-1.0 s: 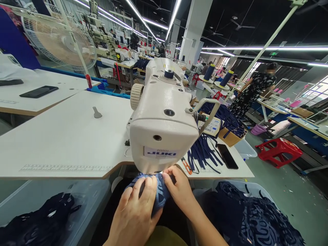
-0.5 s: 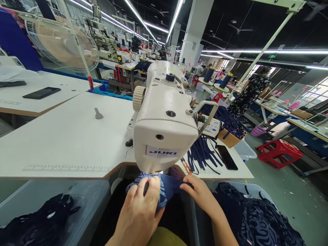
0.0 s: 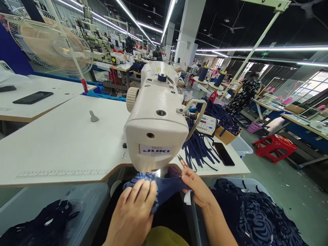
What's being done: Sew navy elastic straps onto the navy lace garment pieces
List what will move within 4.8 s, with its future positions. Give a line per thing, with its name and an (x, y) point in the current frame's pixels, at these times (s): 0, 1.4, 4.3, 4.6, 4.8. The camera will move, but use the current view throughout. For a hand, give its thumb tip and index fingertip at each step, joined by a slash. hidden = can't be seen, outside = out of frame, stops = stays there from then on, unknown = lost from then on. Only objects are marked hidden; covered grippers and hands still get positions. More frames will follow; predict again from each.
navy lace garment piece: (160, 189) (149, 180) hidden (143, 213) (144, 218)
navy elastic strap: hidden hidden (198, 167) (153, 194) (146, 199)
left hand: (149, 199)/(153, 183) (138, 197)/(153, 181) unknown
right hand: (182, 176)/(183, 178) (160, 173)/(155, 178) (197, 169)/(191, 170) (156, 197)/(152, 195) (150, 200)/(148, 198)

